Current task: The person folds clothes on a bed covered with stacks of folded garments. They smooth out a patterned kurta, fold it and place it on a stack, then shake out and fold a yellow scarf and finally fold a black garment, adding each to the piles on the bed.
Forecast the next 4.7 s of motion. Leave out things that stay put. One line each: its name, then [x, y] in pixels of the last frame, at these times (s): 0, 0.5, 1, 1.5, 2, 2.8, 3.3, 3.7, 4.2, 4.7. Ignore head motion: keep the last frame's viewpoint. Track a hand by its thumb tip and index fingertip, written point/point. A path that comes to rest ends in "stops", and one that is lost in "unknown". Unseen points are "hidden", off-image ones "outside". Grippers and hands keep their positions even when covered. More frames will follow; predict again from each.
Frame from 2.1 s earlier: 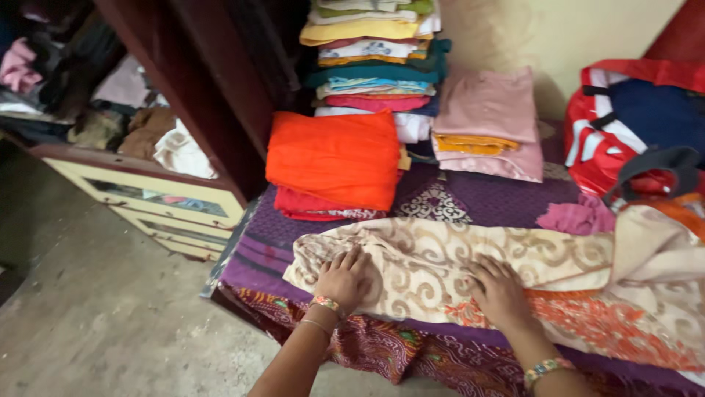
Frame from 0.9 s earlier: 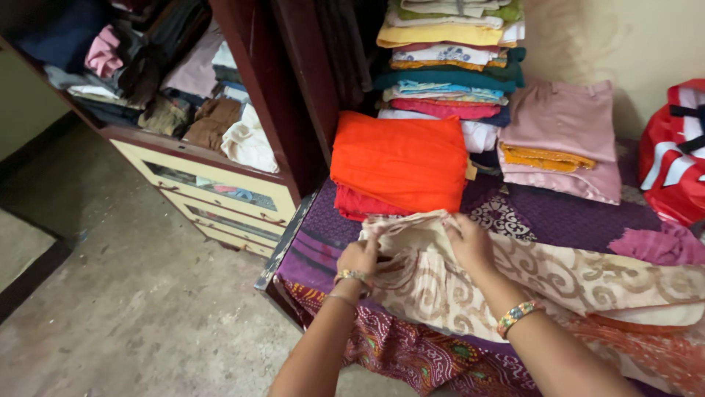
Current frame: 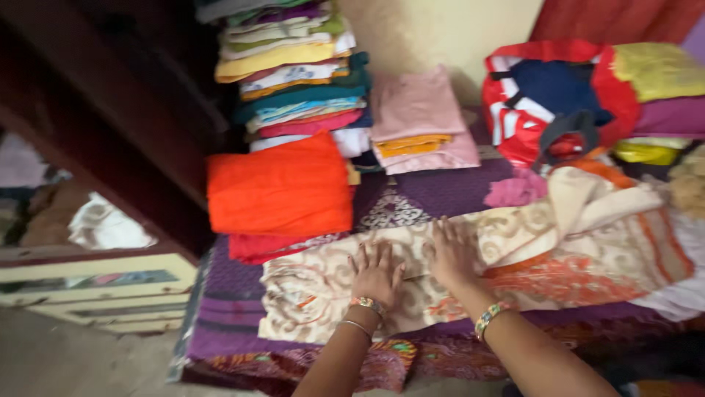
cream patterned kurta with orange trim: [474, 265] [459, 270] [456, 267] [451, 271] [455, 264] [456, 259] [445, 268] [442, 271] [399, 280] [385, 278]
left hand: [403, 264]/[387, 240] [407, 275]/[392, 247] [407, 274]/[391, 245] [453, 254]/[442, 225] [467, 252]/[447, 223] [521, 248]/[504, 215] [514, 273]/[500, 241] [491, 287]/[473, 250] [384, 251]/[397, 243] [361, 270]/[363, 266]
right hand: [425, 242]/[434, 219] [564, 226]/[601, 207] [619, 242]/[638, 226] [626, 199]/[654, 196] [667, 230]/[661, 228] [604, 225]/[616, 198] [638, 225]/[658, 227] [636, 229]/[638, 225] [427, 245]/[433, 230] [423, 267]/[418, 258]

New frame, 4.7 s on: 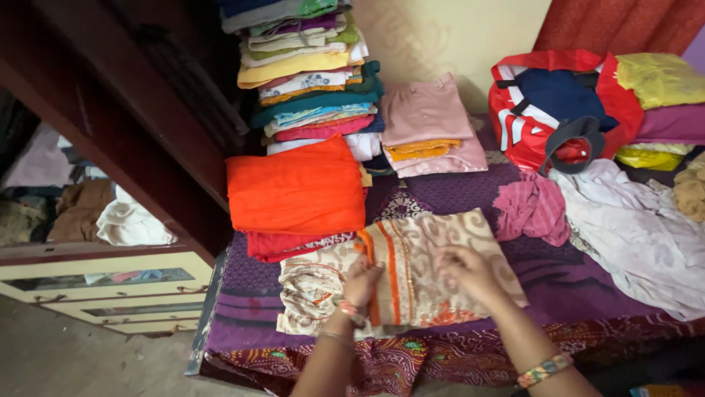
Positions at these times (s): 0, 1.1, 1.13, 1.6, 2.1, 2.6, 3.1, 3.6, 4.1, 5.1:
cream patterned kurta with orange trim: [405, 273] [463, 260] [461, 264] [458, 269] [462, 273] [458, 271] [454, 275] [448, 275] [447, 278] [413, 272]
left hand: [381, 265]/[383, 261] [378, 264]/[375, 258] [381, 264]/[377, 257] [372, 270]/[357, 261] [452, 265]/[434, 239] [436, 259]/[417, 234] [436, 263]/[418, 236] [434, 276]/[417, 243] [406, 258]/[387, 228] [381, 269]/[381, 262]
right hand: [443, 263]/[438, 254] [552, 238]/[554, 242] [550, 241]/[554, 245] [547, 252]/[553, 248] [470, 268]/[474, 243] [487, 235]/[496, 215] [511, 259]/[523, 240] [526, 277]/[538, 261] [527, 281]/[539, 263] [390, 308]/[384, 287]

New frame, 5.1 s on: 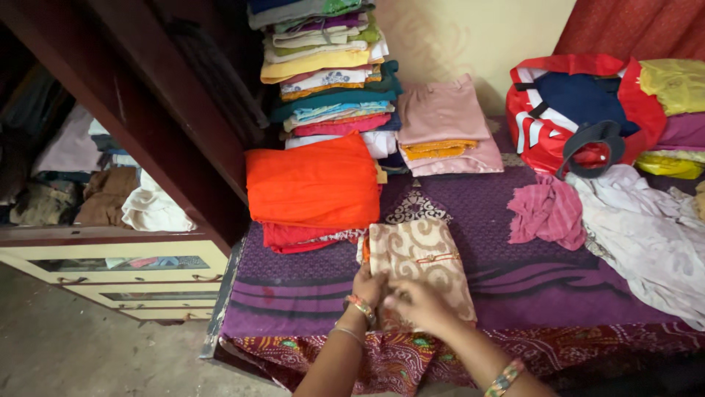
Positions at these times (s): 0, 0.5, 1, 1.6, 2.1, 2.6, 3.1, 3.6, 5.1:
cream patterned kurta with orange trim: [419, 270] [409, 270] [410, 274] [421, 236] [313, 237] [298, 234] [316, 252] [315, 160] [316, 178]
left hand: [386, 267]/[387, 259] [403, 287]/[400, 253] [405, 286]/[390, 255] [388, 242]/[384, 230] [279, 230]/[313, 200] [253, 239]/[276, 210] [255, 241]/[280, 229] [267, 158]/[249, 142] [318, 160]/[307, 147]
right hand: [395, 303]/[389, 283] [417, 282]/[417, 256] [445, 259]/[440, 262] [422, 223]/[427, 196] [338, 295]/[332, 258] [359, 231]/[360, 224] [365, 240]/[374, 209] [360, 147]/[360, 141] [328, 163]/[336, 144]

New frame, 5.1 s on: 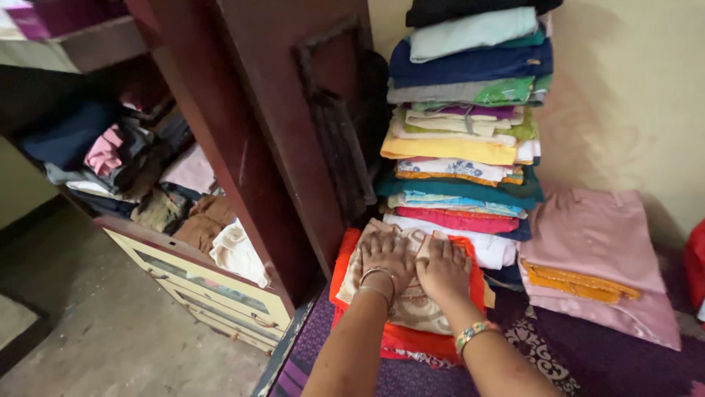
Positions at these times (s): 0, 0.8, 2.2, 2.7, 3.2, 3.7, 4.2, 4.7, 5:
cream patterned kurta with orange trim: [405, 276] [421, 282] stops
left hand: [413, 259]/[403, 237] outside/[496, 351] outside outside outside outside outside outside outside
right hand: [422, 261]/[435, 240] [494, 378]/[509, 357] outside outside outside outside outside outside outside

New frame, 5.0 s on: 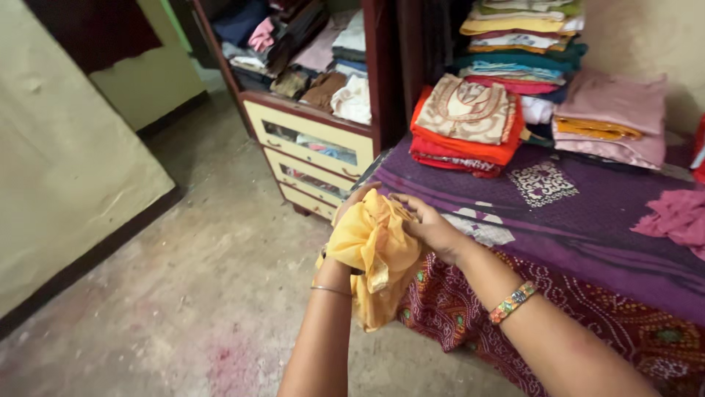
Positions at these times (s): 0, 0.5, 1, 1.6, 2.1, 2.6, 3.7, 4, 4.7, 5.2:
sheer yellow scarf: [372, 251] [410, 263] [399, 285] [438, 300] [424, 241] [388, 267] [400, 246] [398, 279] [389, 241] [379, 277]
left hand: [379, 202]/[383, 182] [365, 239]/[368, 224] [334, 263]/[340, 251] [419, 225]/[400, 193] [355, 234]/[348, 237] [274, 226]/[275, 228] [314, 221]/[315, 221] [348, 202]/[351, 199] [284, 247]/[283, 251] [296, 226]/[293, 222]
right hand: [397, 218]/[389, 197] [431, 220]/[425, 215] [456, 178]/[449, 183] [412, 212]/[397, 213] [483, 114]/[469, 106] [467, 140]/[459, 132] [435, 148]/[418, 146] [413, 236]/[393, 207] [464, 104]/[456, 110] [409, 139]/[400, 130]

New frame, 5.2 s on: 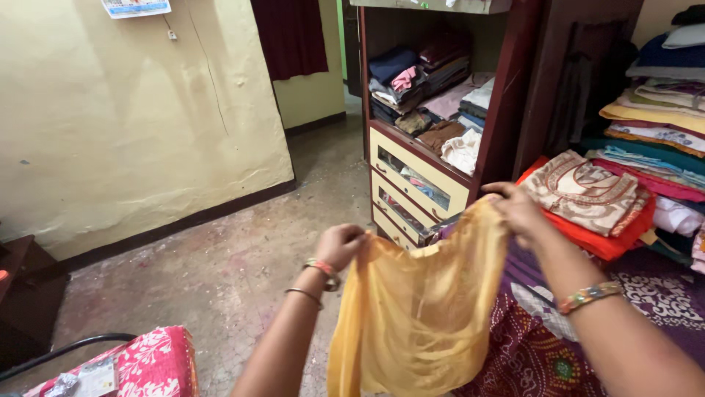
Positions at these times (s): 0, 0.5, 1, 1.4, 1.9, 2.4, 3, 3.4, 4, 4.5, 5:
sheer yellow scarf: [421, 309] [416, 320] [433, 303] [440, 291] [412, 340] [424, 301] [420, 331] [437, 316] [449, 332] [462, 306] [447, 301]
left hand: [364, 237]/[363, 234] [423, 233]/[426, 231] [400, 243]/[398, 245] [341, 244]/[338, 249] [422, 253]/[421, 246] [367, 253]/[363, 254] [405, 247]/[406, 244] [407, 260]/[407, 265] [458, 260]/[450, 256] [435, 269]/[434, 270] [366, 251]/[363, 256]
right hand: [490, 198]/[483, 188] [436, 216]/[425, 216] [478, 207]/[472, 208] [578, 183]/[572, 186] [417, 258]/[407, 249] [503, 216]/[500, 216] [456, 244]/[448, 243] [480, 225]/[475, 228] [459, 229]/[459, 228] [494, 216]/[491, 217] [552, 200]/[548, 202]

